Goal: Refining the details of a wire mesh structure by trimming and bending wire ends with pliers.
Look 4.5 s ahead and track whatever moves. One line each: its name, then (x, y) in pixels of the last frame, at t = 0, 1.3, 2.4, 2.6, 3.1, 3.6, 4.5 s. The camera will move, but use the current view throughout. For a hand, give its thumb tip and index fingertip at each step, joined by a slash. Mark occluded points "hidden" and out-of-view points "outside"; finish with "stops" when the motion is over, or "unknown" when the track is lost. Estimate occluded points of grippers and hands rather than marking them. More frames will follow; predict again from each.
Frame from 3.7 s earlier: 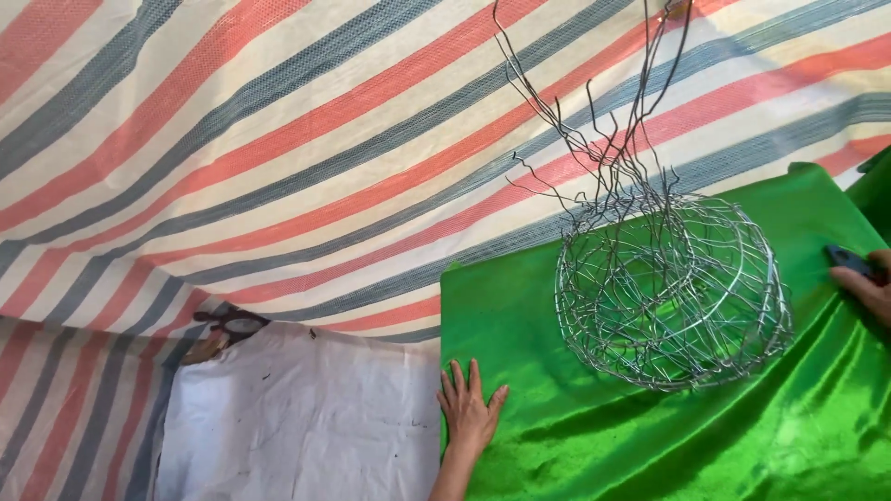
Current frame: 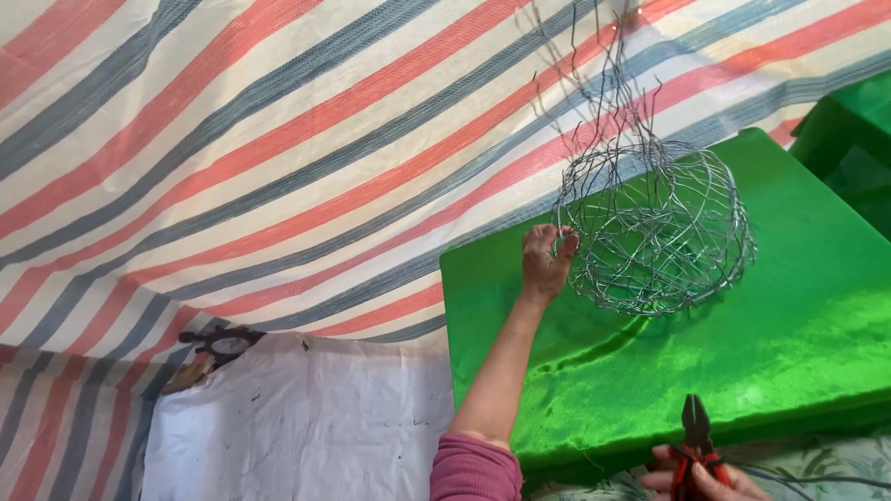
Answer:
silver wire mesh structure: (651, 223) (684, 246) (643, 239) stops
red and black pliers: hidden (748, 354) (726, 316) (678, 354) (700, 339) (750, 264) (724, 258)
left hand: (572, 239)/(568, 236) (656, 297)/(640, 300) (599, 294)/(583, 278) (656, 340)/(660, 325) (637, 313)/(638, 303) (654, 270)/(642, 247) (650, 252)/(640, 244)

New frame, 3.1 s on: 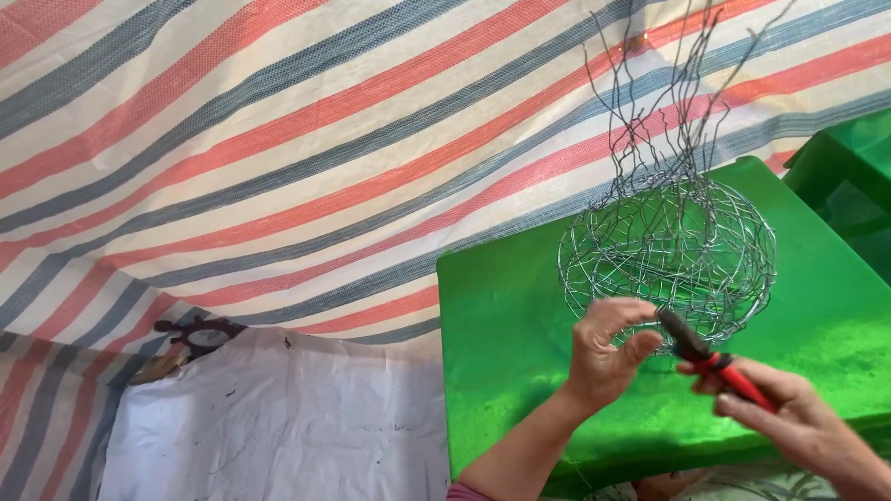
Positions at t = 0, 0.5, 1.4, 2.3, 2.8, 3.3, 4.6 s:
silver wire mesh structure: (667, 259) (669, 260) (664, 260) (670, 262) (672, 264) (677, 264) (668, 218)
red and black pliers: (711, 363) (763, 292) (736, 284) (742, 280) (744, 286) (807, 296) (810, 208)
left hand: (658, 334)/(657, 323) (673, 291)/(662, 267) (668, 273)/(659, 264) (670, 278)/(660, 272) (668, 281)/(658, 275) (664, 284)/(658, 269) (596, 288)/(602, 260)
right hand: (724, 405)/(693, 375) (783, 338)/(779, 303) (759, 328)/(752, 285) (796, 285)/(749, 249) (814, 303)/(751, 255) (821, 354)/(806, 283) (777, 236)/(787, 210)

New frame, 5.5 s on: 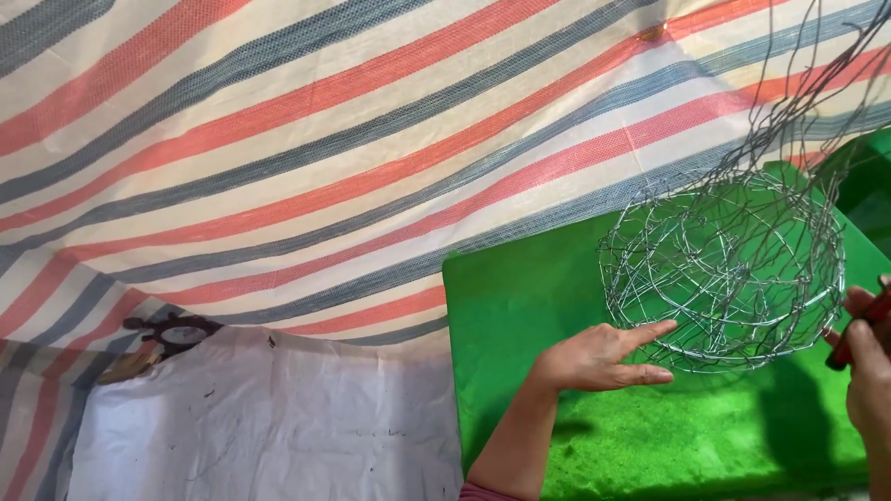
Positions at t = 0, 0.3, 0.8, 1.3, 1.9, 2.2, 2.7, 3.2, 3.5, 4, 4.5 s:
silver wire mesh structure: (724, 264) (727, 264) (728, 261) (719, 259) (716, 263) (718, 263) (727, 262) (728, 262) (716, 256) (698, 263) (701, 267)
red and black pliers: (863, 323) (859, 367) (845, 356) (862, 323) (875, 300) (867, 345) (830, 368) (836, 349) (869, 315) (857, 278) (869, 324)
left hand: (663, 378)/(676, 323) (590, 265)/(581, 242) (612, 267)/(606, 235) (617, 279)/(623, 253) (643, 303)/(651, 285) (658, 312)/(649, 293) (645, 281)/(625, 262) (633, 239)/(626, 214) (643, 268)/(619, 238) (651, 308)/(628, 280) (640, 301)/(625, 285)
right hand: (862, 319)/(884, 279) (851, 370)/(875, 326) (818, 375)/(826, 330) (839, 336)/(843, 301) (848, 321)/(857, 282) (842, 362)/(843, 325) (804, 393)/(812, 346) (813, 369)/(815, 334) (838, 335)/(848, 287) (832, 300)/(837, 258) (838, 343)/(849, 294)

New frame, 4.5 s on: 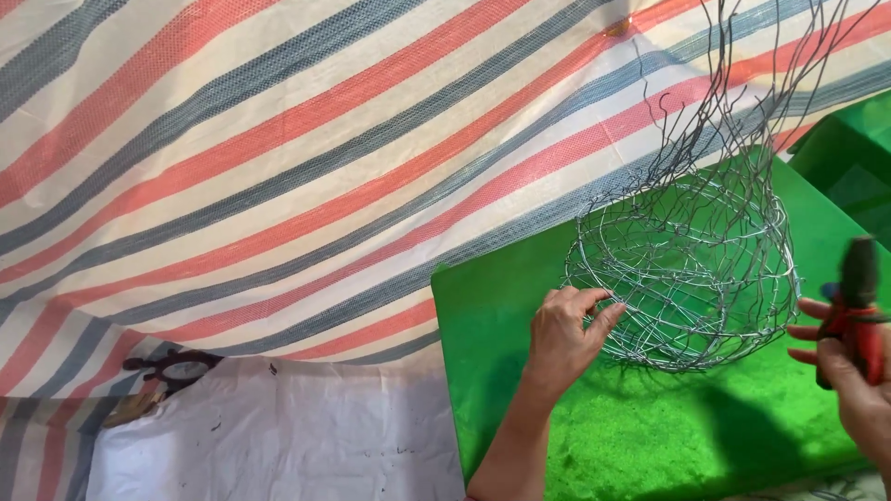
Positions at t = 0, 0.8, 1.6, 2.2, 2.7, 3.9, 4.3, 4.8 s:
red and black pliers: (853, 315) (797, 251) (820, 261) (784, 250) (775, 248) (802, 240) (802, 235) (799, 242)
left hand: (621, 310)/(607, 293) (633, 315)/(616, 301) (640, 275)/(621, 244) (679, 268)/(668, 247) (677, 273)/(664, 260) (680, 278)/(668, 265) stops
right hand: (824, 337)/(831, 285) (807, 293)/(801, 226) (842, 312)/(832, 249) (821, 298)/(809, 234) (810, 285)/(790, 227) (831, 273)/(814, 214) (843, 259)/(834, 210) (821, 274)/(815, 220)

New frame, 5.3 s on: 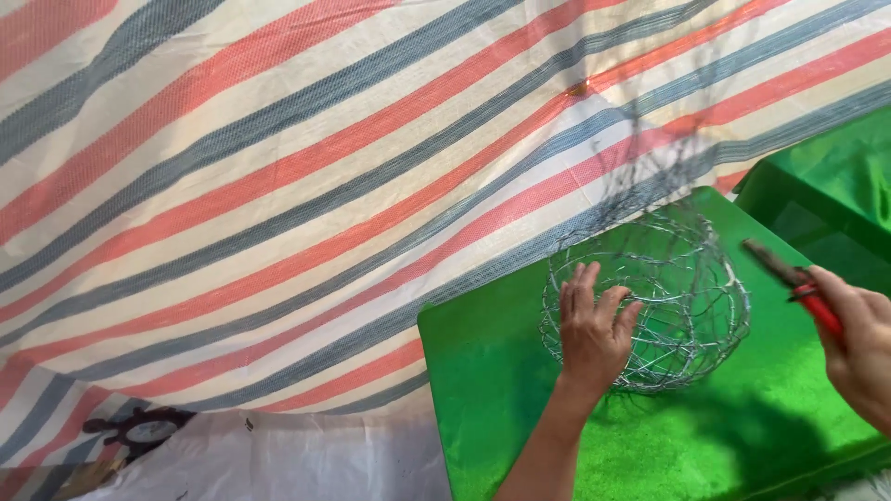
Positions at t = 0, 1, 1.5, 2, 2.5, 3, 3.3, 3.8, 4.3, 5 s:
silver wire mesh structure: (645, 292) (665, 296) (670, 288) (662, 291) (642, 317) (645, 321) (647, 309) (652, 282) (639, 301) (618, 316)
red and black pliers: (803, 288) (796, 342) (769, 337) stops
left hand: (635, 305)/(626, 293) (619, 344)/(601, 335) (658, 319)/(544, 250) (647, 224)/(512, 197) (563, 251)/(493, 198) (562, 240)/(578, 259) (549, 183)/(564, 193) (602, 178)/(603, 186) (636, 225)/(644, 206) (633, 239)/(645, 216)
right hand: (818, 317)/(816, 270) (779, 317)/(769, 281) (720, 369)/(723, 298) (702, 376)/(717, 311) (675, 406)/(698, 334) (684, 412)/(704, 335) (728, 385)/(745, 318) (712, 327)/(736, 249) (616, 281)/(610, 234) (617, 287)/(590, 256)

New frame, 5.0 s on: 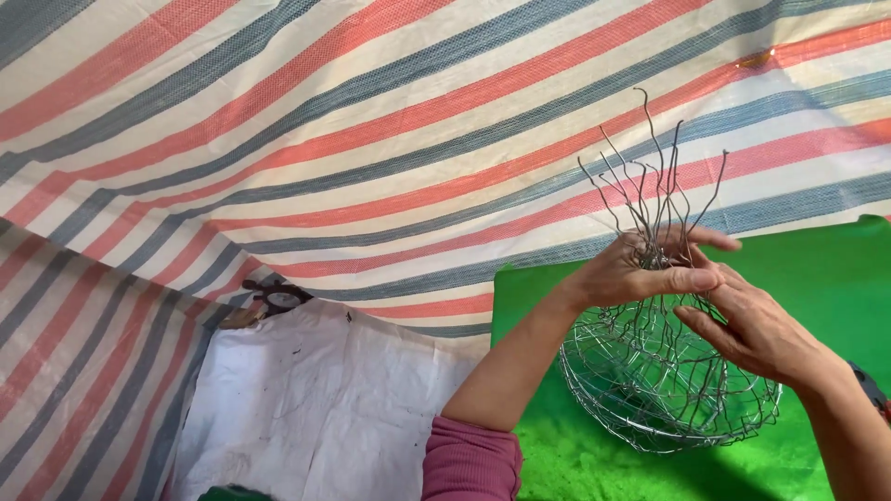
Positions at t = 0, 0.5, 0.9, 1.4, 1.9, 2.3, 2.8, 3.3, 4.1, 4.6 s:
silver wire mesh structure: (668, 348) (677, 360) (668, 318) (645, 328) (648, 341) (643, 339) (646, 343) (643, 339) (646, 346) (638, 339)
red and black pliers: (876, 398) (876, 398) (876, 398) (876, 398) (874, 409) (873, 416) (872, 425) (840, 390) (824, 378) (824, 378)
left hand: (706, 282)/(731, 262) (745, 249)/(761, 238) (655, 188)/(670, 204) (621, 218)/(629, 248) (637, 225)/(649, 240) (644, 215)/(654, 218) (647, 219)/(656, 216) (647, 216)/(657, 211) (643, 238)/(669, 231) (615, 276)/(577, 205)
right hand: (682, 318)/(665, 280) (705, 311)/(734, 253) (791, 314)/(807, 280) (722, 329)/(733, 302) (790, 304)/(815, 284) (817, 334)/(845, 310) (856, 437)/(869, 410) (828, 406)/(832, 393) (720, 362)/(727, 314) (695, 386)/(700, 352)

